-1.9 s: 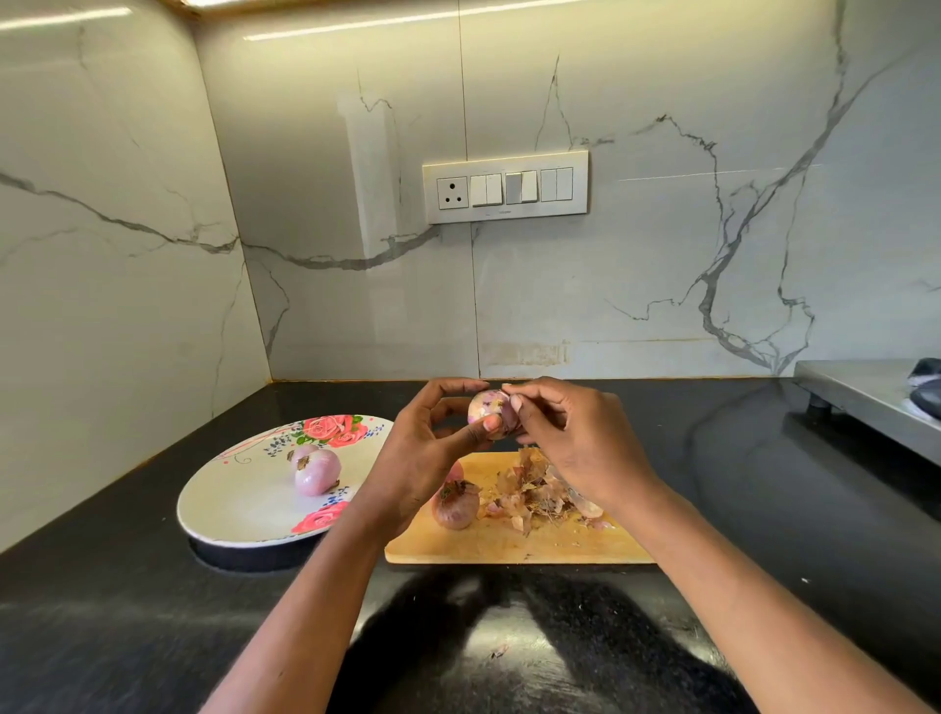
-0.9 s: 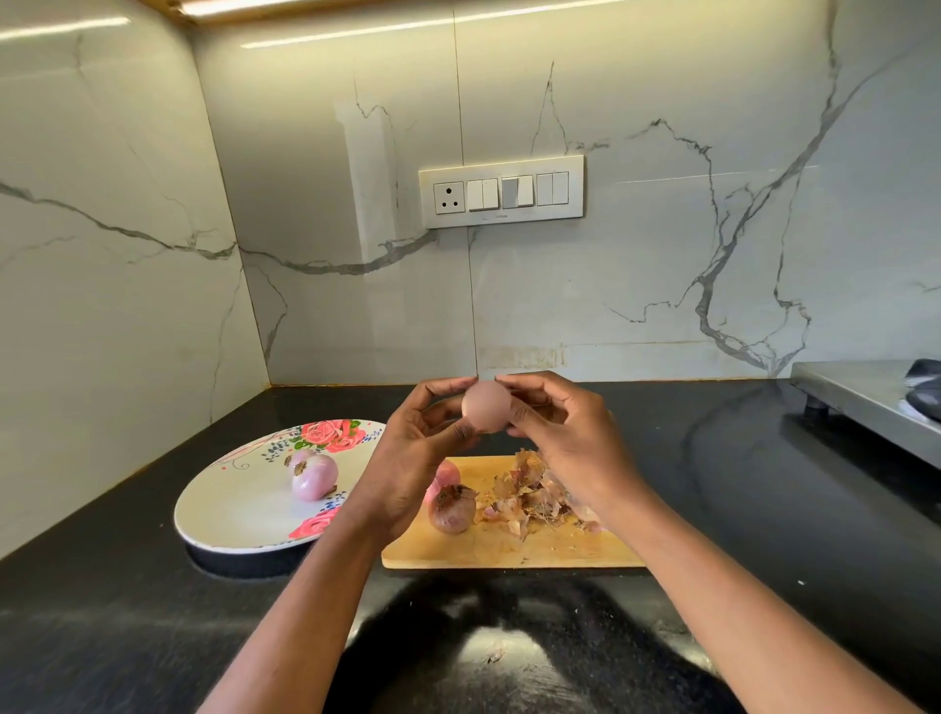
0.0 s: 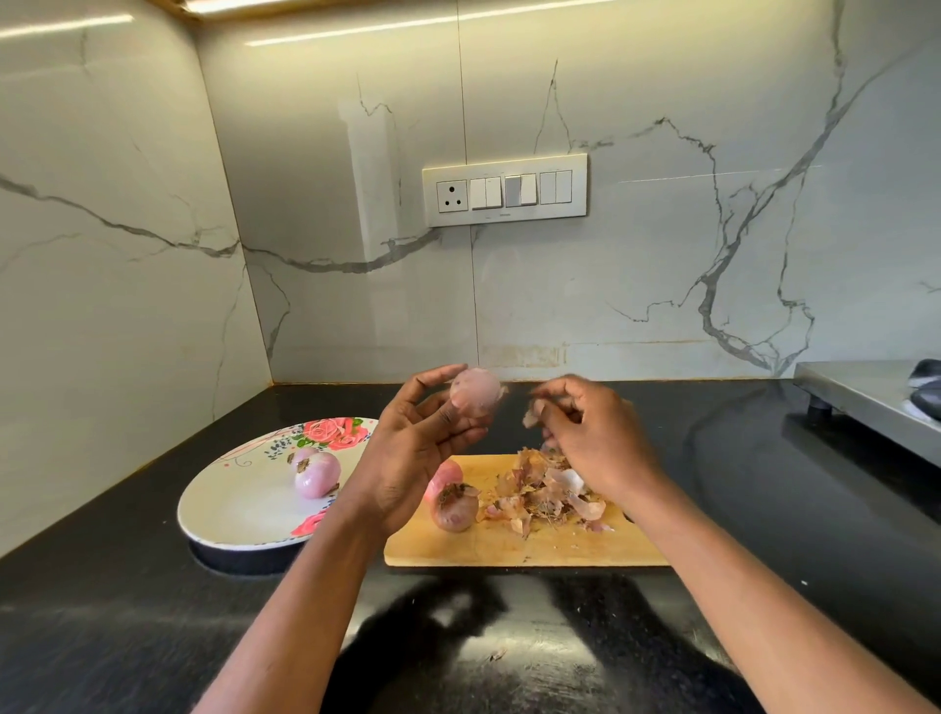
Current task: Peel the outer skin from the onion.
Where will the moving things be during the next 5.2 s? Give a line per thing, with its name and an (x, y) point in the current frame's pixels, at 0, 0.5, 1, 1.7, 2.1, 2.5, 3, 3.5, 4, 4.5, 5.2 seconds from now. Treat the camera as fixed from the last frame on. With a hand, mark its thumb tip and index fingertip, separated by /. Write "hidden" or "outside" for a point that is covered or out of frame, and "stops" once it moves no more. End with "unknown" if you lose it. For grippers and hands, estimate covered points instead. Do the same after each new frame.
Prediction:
small pink onion: (475, 392) (494, 413) (491, 419) (496, 409) (464, 387) (479, 399) (493, 408) (496, 413) (498, 411) (497, 407) (490, 412)
left hand: (459, 406)/(468, 375) (481, 415)/(485, 394) (502, 434)/(487, 410) (492, 431)/(488, 393) (462, 408)/(468, 365) (488, 425)/(471, 380) (499, 424)/(485, 387) (502, 429)/(492, 393) (502, 430)/(492, 388) (496, 424)/(485, 391) (500, 423)/(484, 396)
right hand: (539, 399)/(529, 397) (503, 411)/(500, 384) (508, 407)/(515, 412) (530, 403)/(525, 392) (554, 400)/(537, 394) (519, 395)/(509, 406) (514, 400)/(506, 388) (518, 401)/(522, 394) (505, 398)/(502, 387) (535, 386)/(521, 388) (506, 404)/(496, 385)

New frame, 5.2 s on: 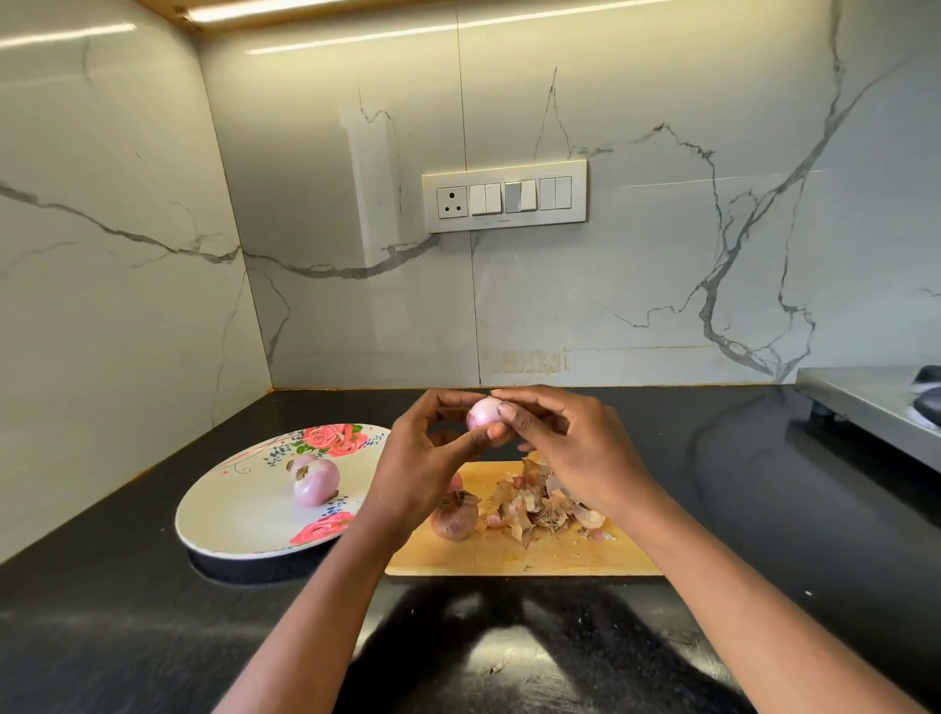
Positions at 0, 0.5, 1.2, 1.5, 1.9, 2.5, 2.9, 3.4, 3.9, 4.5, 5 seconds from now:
left hand: (500, 431)/(483, 403) (503, 433)/(486, 410) (503, 427)/(489, 400) (492, 421)/(483, 398) (499, 416)/(485, 397) (481, 416)/(469, 391) (498, 430)/(483, 394) (504, 440)/(490, 418) (493, 430)/(484, 411) (479, 416)/(478, 398) (484, 418)/(483, 398)
right hand: (506, 411)/(496, 392) (511, 413)/(505, 402) (516, 403)/(516, 395) (524, 389)/(532, 382) (523, 393)/(512, 379) (532, 446)/(500, 457) (512, 399)/(503, 391) (509, 426)/(504, 412) (513, 418)/(516, 404) (506, 418)/(504, 396) (502, 419)/(511, 407)

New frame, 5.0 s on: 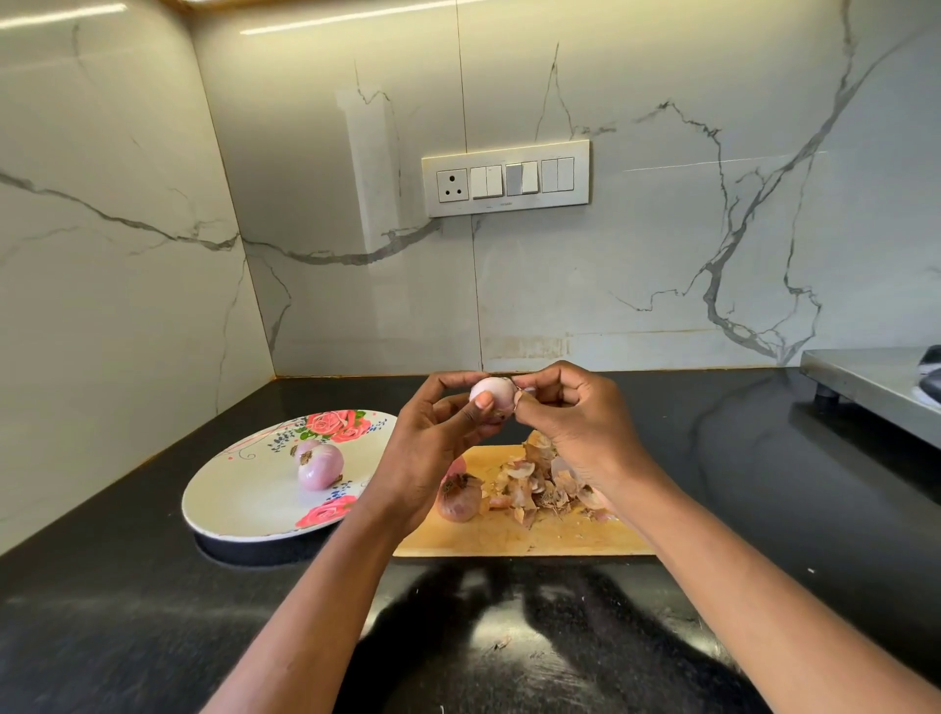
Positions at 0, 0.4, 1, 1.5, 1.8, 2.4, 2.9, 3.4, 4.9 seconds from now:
left hand: (486, 401)/(486, 381) (479, 399)/(485, 379) (498, 406)/(486, 383) (504, 408)/(487, 383) (510, 412)/(496, 385) (503, 410)/(494, 382) (506, 404)/(478, 380) stops
right hand: (505, 402)/(514, 390) (506, 391)/(511, 380) (516, 386)/(501, 378) (521, 388)/(504, 372) (515, 397)/(509, 367) (522, 395)/(510, 370) (516, 386)/(508, 386) (517, 382)/(523, 384) (512, 400)/(522, 387)

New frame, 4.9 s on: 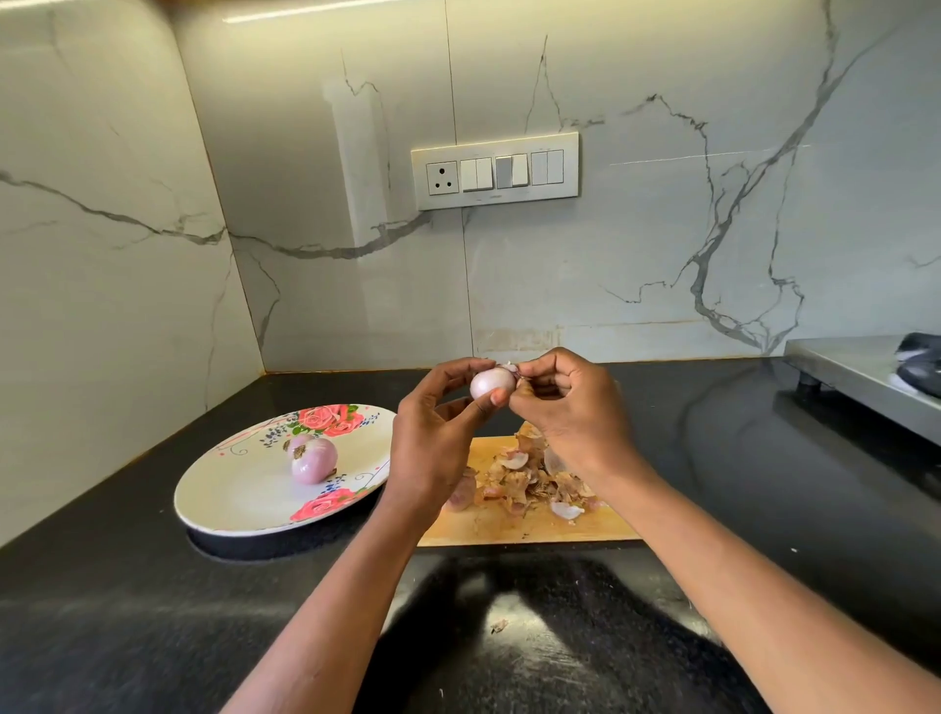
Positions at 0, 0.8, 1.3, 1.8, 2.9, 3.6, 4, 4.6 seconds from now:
small pink onion: (493, 387) (487, 374) (458, 362) (490, 376) (494, 385) (487, 378) (474, 378) (485, 380)
left hand: (505, 394)/(492, 367) (474, 377)/(480, 359) (436, 356)/(459, 358) (491, 386)/(480, 354) (497, 393)/(487, 370) (478, 382)/(480, 352) (477, 382)/(471, 354) (476, 388)/(483, 371)
right hand: (505, 391)/(516, 377) (524, 367)/(525, 358) (527, 395)/(511, 402) (510, 374)/(502, 357) (510, 388)/(512, 372) (517, 372)/(524, 359) (505, 371)/(494, 361) (503, 387)/(500, 358)

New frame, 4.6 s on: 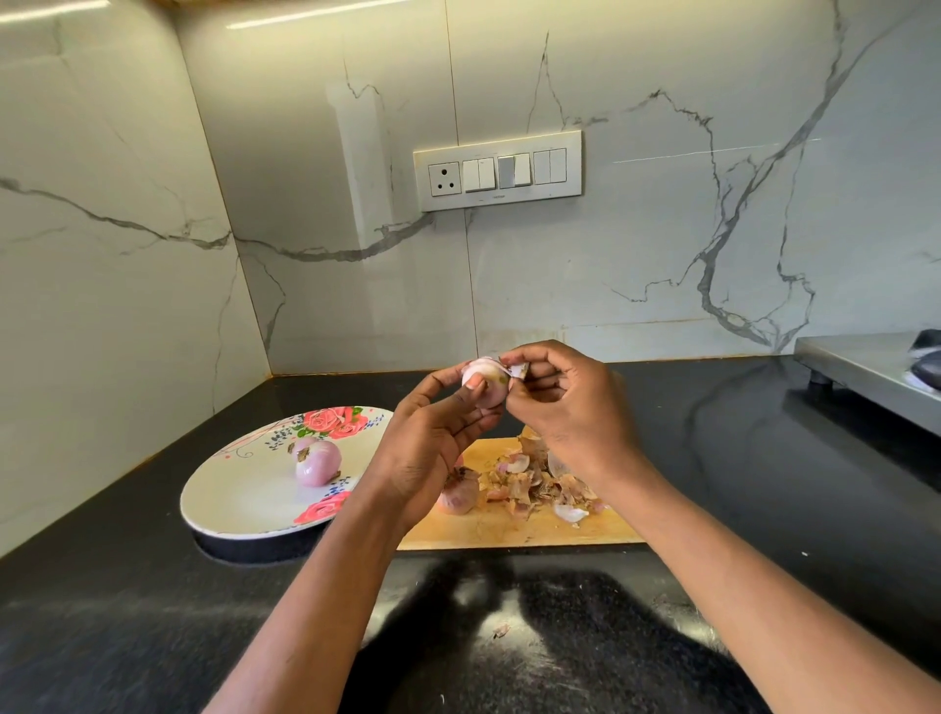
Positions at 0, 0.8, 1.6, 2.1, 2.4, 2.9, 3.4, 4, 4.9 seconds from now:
small pink onion: (487, 381) (493, 391) (490, 395) (502, 404) (484, 382) (464, 383) (477, 392) (484, 396) (461, 375)
large pale purple piece of onion skin: hidden hidden (516, 380) (534, 400) (532, 399) (536, 466) (546, 468) stops
left hand: (477, 390)/(485, 372) (486, 396)/(497, 380) (490, 403)/(486, 376) (523, 430)/(502, 386) (484, 398)/(484, 360) (459, 377)/(466, 368) (471, 386)/(472, 383) (484, 396)/(471, 384) (449, 370)/(467, 368)
right hand: (504, 388)/(501, 360) (515, 384)/(509, 366) (511, 365)/(507, 376) (517, 385)/(500, 388) (521, 386)/(509, 385) (510, 436)/(506, 422) (496, 406)/(496, 379) (503, 401)/(507, 387) (526, 395)/(512, 390)

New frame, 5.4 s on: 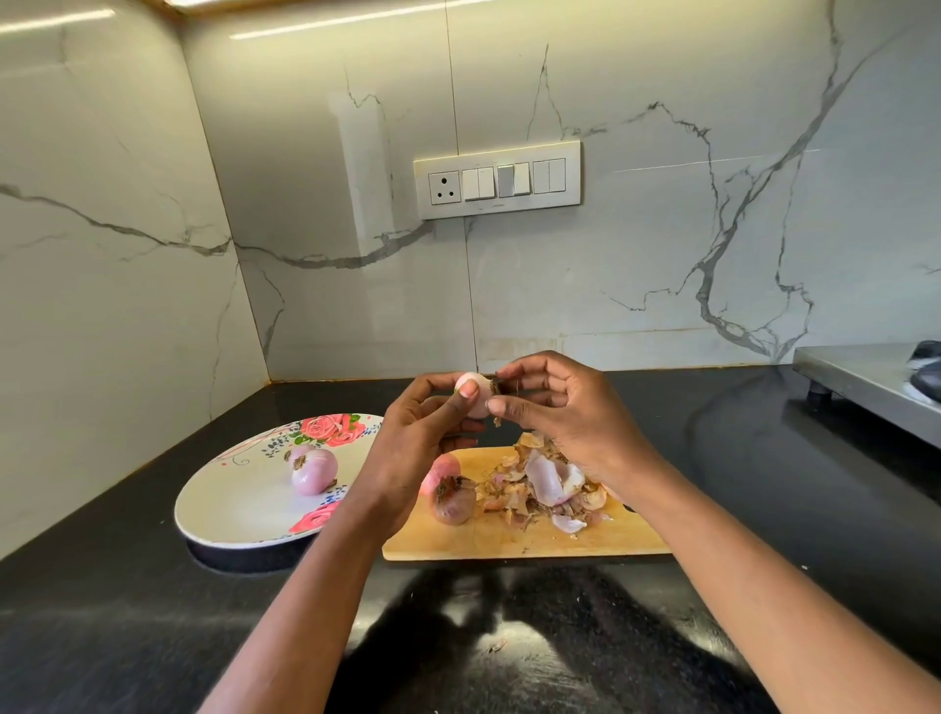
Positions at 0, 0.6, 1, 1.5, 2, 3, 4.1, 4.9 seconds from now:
small pink onion: (475, 395) (477, 399) (456, 389) (474, 402) (448, 389) (463, 393) (475, 398) (480, 399)
left hand: (469, 390)/(476, 384) (462, 387)/(490, 388) (438, 375)/(468, 384) (463, 383)/(485, 395) (431, 369)/(463, 388) (444, 372)/(473, 389) (457, 378)/(474, 386) (475, 393)/(475, 378)
right hand: (490, 406)/(499, 379) (502, 409)/(499, 385) (508, 414)/(498, 419) (493, 411)/(503, 384) (518, 396)/(513, 390) (529, 425)/(502, 407) (501, 399)/(507, 385) (502, 394)/(515, 370)

